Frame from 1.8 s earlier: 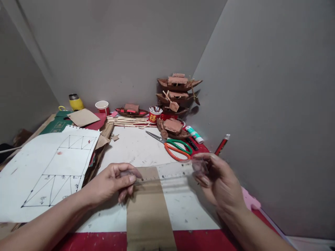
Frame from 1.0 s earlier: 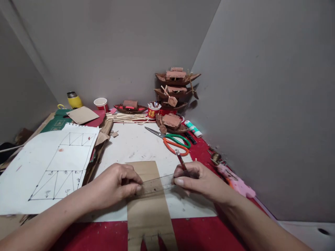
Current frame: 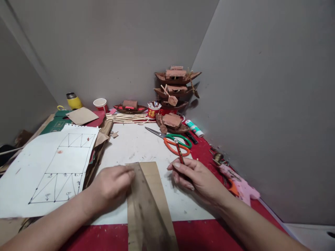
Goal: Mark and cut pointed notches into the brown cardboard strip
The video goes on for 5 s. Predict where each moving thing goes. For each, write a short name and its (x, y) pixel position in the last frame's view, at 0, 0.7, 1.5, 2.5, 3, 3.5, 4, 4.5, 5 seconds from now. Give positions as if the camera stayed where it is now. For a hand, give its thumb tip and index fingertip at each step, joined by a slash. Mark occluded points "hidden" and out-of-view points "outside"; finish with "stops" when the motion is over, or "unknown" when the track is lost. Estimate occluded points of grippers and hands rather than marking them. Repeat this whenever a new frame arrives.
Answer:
clear plastic ruler: (147, 206) (144, 202) (149, 199) (153, 192) (149, 189) (152, 173) (128, 149) (134, 154) (134, 157)
red and black pencil: (181, 158) (177, 160) (170, 171) (176, 174) (167, 179) (167, 171) (163, 145) (172, 149) (170, 158)
left hand: (131, 179)/(136, 179) (131, 194)/(139, 188) (137, 197)/(146, 192) (157, 197)/(151, 197) (136, 181)/(148, 183) (155, 188)/(149, 194) (134, 160)/(130, 168) (139, 164)/(132, 168) (139, 166)/(131, 165)
right hand: (171, 162)/(169, 170) (168, 165)/(167, 173) (160, 180)/(158, 185) (161, 181)/(164, 185) (159, 189)/(159, 199) (154, 183)/(157, 185) (159, 134)/(151, 149) (157, 147)/(157, 151) (156, 154)/(156, 158)

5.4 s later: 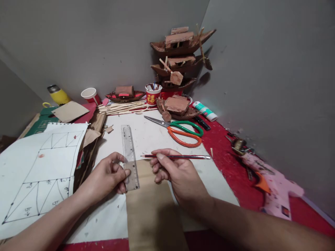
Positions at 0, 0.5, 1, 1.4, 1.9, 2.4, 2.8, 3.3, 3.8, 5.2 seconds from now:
red and black pencil: (175, 157) (173, 157) (172, 157) (174, 157) (171, 171) (171, 175) (169, 179) (170, 182) (170, 182) (173, 177)
right hand: (154, 153)/(153, 156) (152, 155)/(151, 156) (150, 154)/(151, 156) (149, 158)/(153, 160) (150, 178)/(154, 185) (151, 180)/(153, 188) (148, 182)/(151, 193) (148, 185)/(154, 196) (147, 185)/(153, 196) (150, 183)/(153, 188)

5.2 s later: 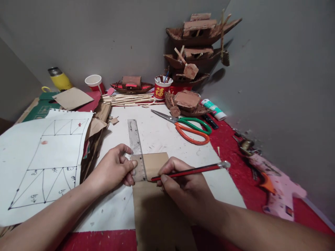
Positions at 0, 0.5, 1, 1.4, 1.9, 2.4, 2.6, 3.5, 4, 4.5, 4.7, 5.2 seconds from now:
clear plastic ruler: (136, 150) (135, 150) (135, 149) (135, 149) (135, 149) (132, 147) (144, 149) (148, 146) (152, 147) (148, 146) (147, 147) (153, 147)
red and black pencil: (187, 172) (186, 179) (185, 185) (185, 186) (185, 183) (227, 173) (220, 170) (224, 166) (245, 184) (228, 188) (218, 171) (224, 169)
left hand: (140, 161)/(132, 154) (137, 161)/(132, 155) (139, 160)/(132, 154) (139, 161)/(132, 154) (139, 161)/(132, 155) (140, 159)/(129, 155) (154, 162)/(141, 161) (156, 159)/(144, 157) (158, 162)/(145, 157) (157, 163)/(144, 155) (155, 160)/(145, 155) (159, 164)/(148, 160)
right hand: (162, 177)/(164, 182) (160, 181)/(163, 189) (158, 185)/(161, 191) (157, 185)/(161, 192) (159, 184)/(163, 192) (189, 167)/(189, 172) (190, 161)/(188, 167) (191, 160)/(191, 165) (198, 175)/(196, 180) (194, 183)/(192, 185) (191, 163)/(189, 167) (193, 160)/(195, 164)

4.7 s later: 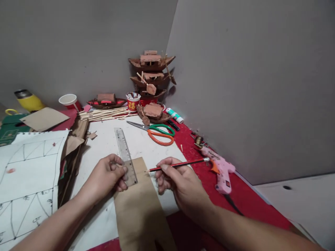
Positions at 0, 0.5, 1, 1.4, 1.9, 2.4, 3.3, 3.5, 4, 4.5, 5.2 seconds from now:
red and black pencil: (177, 165) (180, 161) (166, 171) (173, 170) (178, 168) (179, 166) (171, 177) (170, 178) (168, 181) (169, 184) (171, 186)
right hand: (158, 162)/(159, 167) (159, 159)/(162, 162) (152, 175)/(154, 176) (156, 171)/(158, 176) (157, 168)/(161, 175) (158, 166)/(161, 172) (150, 182)/(150, 185) (149, 182)/(149, 187) (149, 183)/(148, 191) (149, 184)/(147, 191) (149, 185)/(148, 194)

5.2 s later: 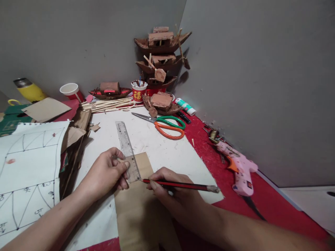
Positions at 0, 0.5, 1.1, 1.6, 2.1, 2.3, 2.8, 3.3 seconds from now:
clear plastic ruler: (127, 151) (125, 150) (138, 161) (157, 163) (153, 170) (134, 165) (135, 179) (122, 204)
red and black pencil: (178, 185) (198, 189) (183, 189) (191, 176) (193, 184) (189, 180) (194, 186) (180, 184)
left hand: (131, 162)/(125, 159) (132, 160)/(122, 159) (149, 186)/(135, 182) outside/(171, 239) outside/(170, 230) outside/(173, 233) outside/(173, 232) outside/(134, 217)
right hand: (154, 182)/(153, 192) (166, 172)/(156, 170) (153, 187)/(149, 176) (163, 176)/(158, 160) (161, 182)/(157, 165) (159, 176)/(156, 161) (163, 181)/(158, 173) (157, 181)/(153, 179)

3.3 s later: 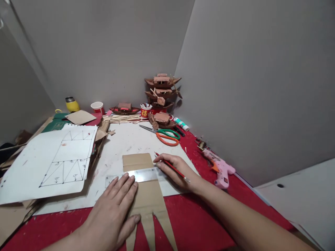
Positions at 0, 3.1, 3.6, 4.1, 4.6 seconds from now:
red and black pencil: (172, 167) (169, 170) (167, 169) (169, 172) (172, 175)
right hand: (157, 164)/(154, 165) (160, 170)/(154, 170) (163, 170)/(153, 166) unknown

